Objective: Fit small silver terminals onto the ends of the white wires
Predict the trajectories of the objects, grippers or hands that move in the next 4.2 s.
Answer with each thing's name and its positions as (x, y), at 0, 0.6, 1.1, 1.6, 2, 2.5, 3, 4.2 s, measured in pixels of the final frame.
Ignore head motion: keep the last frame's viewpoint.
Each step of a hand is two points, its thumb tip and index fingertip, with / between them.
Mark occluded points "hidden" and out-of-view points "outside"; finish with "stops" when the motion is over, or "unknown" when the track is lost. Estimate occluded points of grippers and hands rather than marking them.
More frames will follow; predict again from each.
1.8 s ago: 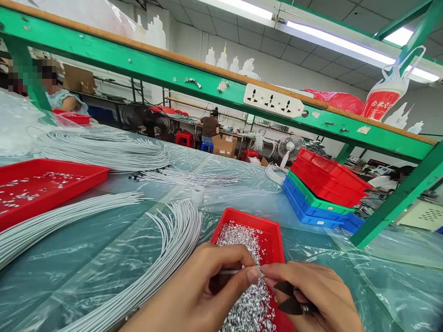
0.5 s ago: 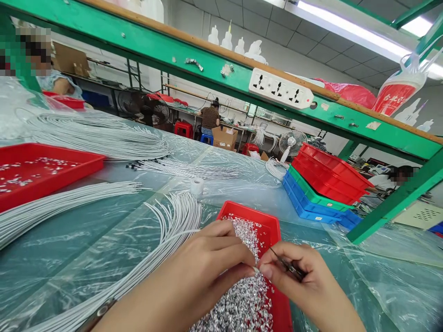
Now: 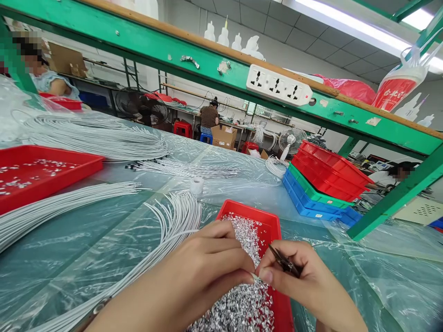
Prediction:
black thread snips: (286, 263) (288, 260) (301, 256) (299, 268) (301, 275) (305, 277) (307, 278) (322, 272)
white wire: (186, 232) (255, 279) (258, 232) (260, 244) (262, 244) (235, 248) (264, 244) (240, 215)
left hand: (249, 270)/(253, 287) (246, 270)/(252, 281) (261, 232)/(254, 249) (263, 242)/(254, 257) (264, 239)/(256, 261) (262, 244)/(261, 262) (260, 242)/(266, 255) (233, 214)/(244, 219)
right hand: (249, 279)/(260, 284) (257, 267)/(262, 283) (268, 240)/(270, 234) (267, 247)/(264, 248) (270, 250)/(268, 254) (272, 252)/(268, 256) (274, 254)/(269, 256) (287, 255)/(279, 257)

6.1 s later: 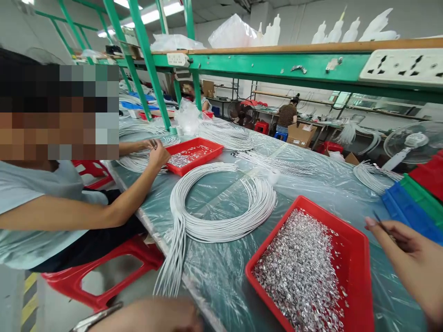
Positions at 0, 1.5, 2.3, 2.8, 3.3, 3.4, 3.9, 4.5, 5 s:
black thread snips: (386, 231) (388, 242) (415, 264) (392, 253) (383, 258) (383, 261) (382, 256) (406, 256) (429, 278)
white wire: hidden (342, 204) (365, 240) (371, 241) (374, 242) (374, 245) (371, 254) (371, 242) (334, 241)
left hand: (219, 317)/(214, 318) (362, 213)/(347, 237) (378, 236)/(357, 248) (380, 238)/(356, 256) (383, 240)/(356, 258) (386, 245)/(359, 261) (377, 255)/(352, 272) (373, 233)/(354, 260) (375, 249)/(358, 270)
right hand: (363, 221)/(368, 234) (361, 224)/(361, 244) (362, 239)/(362, 240) (399, 252)/(361, 235) (378, 256)/(348, 238) (371, 262)/(352, 244) (379, 257)/(360, 248) (380, 247)/(369, 233) (361, 257)/(371, 259)

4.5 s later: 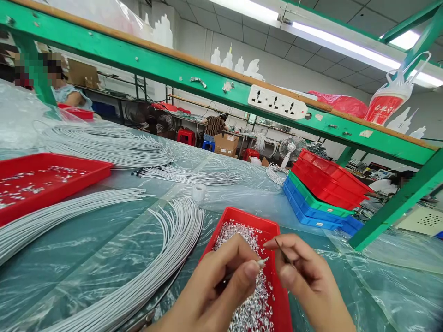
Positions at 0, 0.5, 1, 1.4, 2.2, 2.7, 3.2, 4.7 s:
black thread snips: (286, 257) (298, 272) (298, 267) (297, 262) (299, 265) (301, 261) (296, 257) (299, 265)
white wire: (262, 263) (236, 275) (237, 274) (237, 274) (236, 267) (237, 267) (263, 260) (264, 266)
left hand: (260, 257)/(253, 290) (266, 267)/(258, 298) (267, 265)/(260, 299) (271, 263)/(260, 295) (265, 256)/(257, 286) (263, 254)/(256, 274) (268, 250)/(256, 276) (266, 258)/(252, 281)
right hand: (271, 259)/(265, 245) (259, 280)/(267, 276) (265, 272)/(268, 278) (262, 273)/(269, 277) (266, 269)/(263, 269) (270, 265)/(268, 268) (264, 262)/(268, 266) (264, 270)/(269, 270)

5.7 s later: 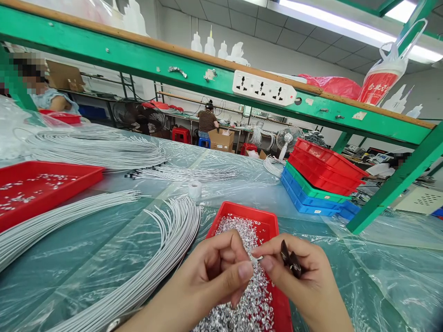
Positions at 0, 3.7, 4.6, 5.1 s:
black thread snips: (291, 260) (324, 222) (279, 241) (275, 255)
white wire: hidden (188, 262) (213, 223) (238, 246)
left hand: (259, 263)/(241, 278) (187, 289)/(185, 280) (224, 224)/(229, 247) (239, 247)/(235, 283)
right hand: (257, 259)/(247, 262) (302, 218)/(303, 224) (257, 234)/(264, 254) (244, 249)/(239, 244)

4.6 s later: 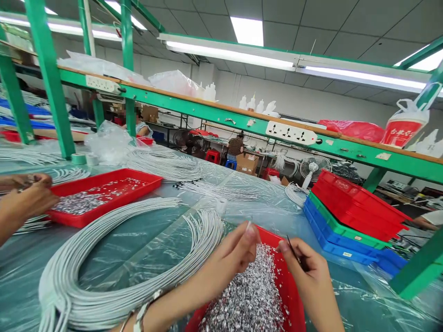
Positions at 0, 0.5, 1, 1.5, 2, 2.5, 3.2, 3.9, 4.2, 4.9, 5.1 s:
black thread snips: (296, 255) (291, 261) (287, 258) (286, 261) (283, 259) (280, 259) (274, 261) (268, 258) (267, 262) (265, 251) (270, 248)
white wire: (248, 226) (264, 248) (266, 251) (269, 258) (269, 259) (266, 255) (247, 265) (262, 251) (261, 251) (255, 245) (248, 239)
left hand: (257, 226)/(257, 248) (265, 245)/(260, 274) (267, 249)/(259, 269) (271, 252)/(259, 278) (269, 250)/(261, 281) (263, 252)/(271, 284) (267, 262)/(270, 282) (255, 255)/(262, 253) (249, 261)/(257, 252) (241, 249)/(251, 245) (237, 244)/(245, 235)
right hand: (278, 244)/(282, 265) (268, 252)/(264, 248) (265, 251)/(267, 252) (286, 245)/(271, 252) (284, 258)/(269, 258) (277, 261)/(268, 258) (271, 259)/(260, 259) (268, 248)/(252, 250) (265, 243)/(249, 246) (256, 247)/(245, 245) (265, 246)/(254, 240)

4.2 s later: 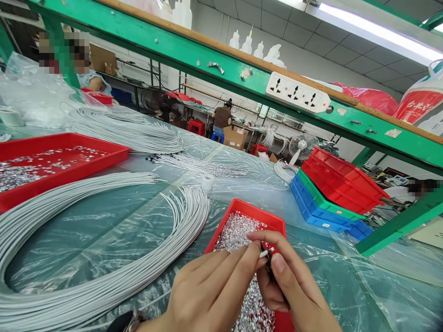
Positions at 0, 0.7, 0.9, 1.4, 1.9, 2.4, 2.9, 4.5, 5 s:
black thread snips: (272, 267) (267, 248) (273, 244) (321, 282) (317, 298) (307, 276) (303, 262) hidden hidden
white wire: (264, 254) (253, 243) (246, 238) (257, 244) (262, 261) (263, 267) (263, 278) hidden hidden
left hand: (248, 271)/(257, 253) (235, 252)/(250, 245) (229, 245)/(242, 232) (246, 244)/(256, 246) (248, 259)/(265, 256) (244, 255)/(264, 265) (241, 260)/(267, 275) unknown
right hand: (272, 246)/(244, 240) (257, 246)/(239, 238) (270, 246)/(251, 231) (283, 258)/(285, 238) (274, 268)/(269, 267) (272, 265)/(267, 278) (257, 276)/(271, 281) unknown

